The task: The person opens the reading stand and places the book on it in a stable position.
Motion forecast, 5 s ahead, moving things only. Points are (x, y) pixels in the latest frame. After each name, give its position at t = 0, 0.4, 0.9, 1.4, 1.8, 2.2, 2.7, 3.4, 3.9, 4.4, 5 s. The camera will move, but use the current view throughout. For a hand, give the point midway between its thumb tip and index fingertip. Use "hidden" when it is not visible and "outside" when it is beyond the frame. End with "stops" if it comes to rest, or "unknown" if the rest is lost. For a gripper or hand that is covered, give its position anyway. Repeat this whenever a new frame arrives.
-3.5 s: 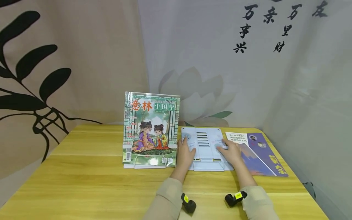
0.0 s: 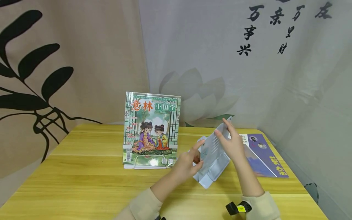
light blue folding reading stand: (213, 152) (216, 154) (220, 153) (223, 149) (223, 147) (222, 147) (222, 147) (215, 149) stops
left hand: (200, 152) (210, 155) (206, 153) (199, 157) (199, 161) (198, 161) (197, 158) (197, 158) (197, 158) (196, 157) (210, 158)
right hand: (216, 124) (218, 123) (220, 122) (221, 120) (219, 119) (218, 119) (219, 119) (207, 121) (198, 123) (200, 121) (196, 114)

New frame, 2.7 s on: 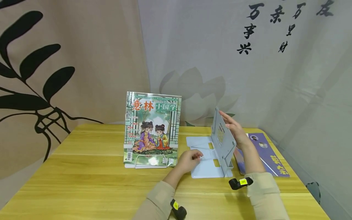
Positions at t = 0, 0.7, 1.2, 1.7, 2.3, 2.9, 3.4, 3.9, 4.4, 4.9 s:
light blue folding reading stand: (222, 146) (216, 148) (213, 150) (213, 150) (213, 149) (214, 149) (217, 151) (217, 154) stops
left hand: (198, 158) (197, 157) (197, 157) (197, 156) (210, 157) (212, 158) (208, 157) (202, 153) (194, 145) (192, 139)
right hand: (219, 119) (207, 120) (198, 122) (200, 121) (197, 113) (198, 115) (208, 117) (213, 121) (219, 125) (225, 129)

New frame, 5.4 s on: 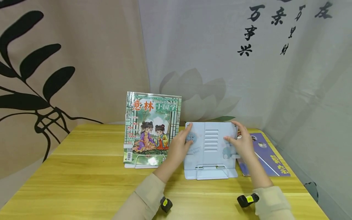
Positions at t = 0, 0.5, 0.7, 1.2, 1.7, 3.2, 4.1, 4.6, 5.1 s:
light blue folding reading stand: (211, 150) (208, 144) (207, 142) (208, 142) (210, 146) stops
left hand: (189, 132) (188, 126) (187, 125) (187, 130) (193, 140) (238, 167) stops
right hand: (224, 129) (222, 125) (222, 124) (223, 125) (229, 137) (275, 156) (271, 160) (271, 163) (270, 165)

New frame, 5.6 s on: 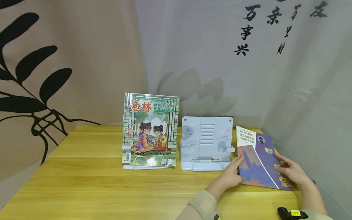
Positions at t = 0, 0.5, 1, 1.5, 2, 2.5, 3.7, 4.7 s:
purple and white art book: (261, 159) (265, 161) (263, 155) (249, 147) (236, 135) (221, 119) (209, 122) hidden
left hand: (240, 167) (241, 162) (236, 149) (222, 142) (209, 131) (195, 116) (186, 120) unknown
right hand: (271, 160) (278, 155) (279, 149) (269, 143) (256, 133) (241, 117) (225, 119) unknown

